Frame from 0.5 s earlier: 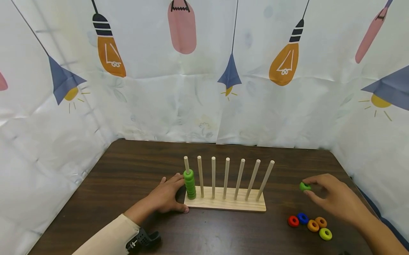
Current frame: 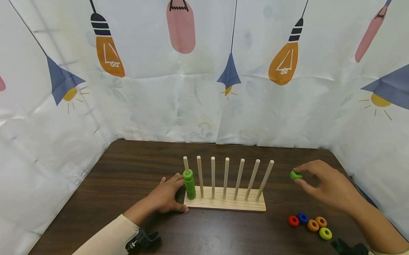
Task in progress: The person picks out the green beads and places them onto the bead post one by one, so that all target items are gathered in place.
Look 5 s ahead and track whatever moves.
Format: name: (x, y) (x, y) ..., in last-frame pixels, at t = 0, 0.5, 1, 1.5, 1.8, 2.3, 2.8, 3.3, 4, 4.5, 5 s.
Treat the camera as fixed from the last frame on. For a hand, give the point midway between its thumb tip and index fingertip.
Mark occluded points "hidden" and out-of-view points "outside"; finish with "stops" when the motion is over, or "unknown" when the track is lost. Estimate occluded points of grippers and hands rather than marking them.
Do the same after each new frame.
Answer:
green wooden bead: (296, 176) (289, 164) (285, 159) (279, 157) (277, 157) (266, 157) (256, 157) (245, 157) (232, 156) (221, 156) (213, 156)
right hand: (292, 181) (286, 168) (280, 163) (273, 161) (270, 161) (260, 161) (250, 160) (240, 161) (226, 161) (214, 159) (205, 159)

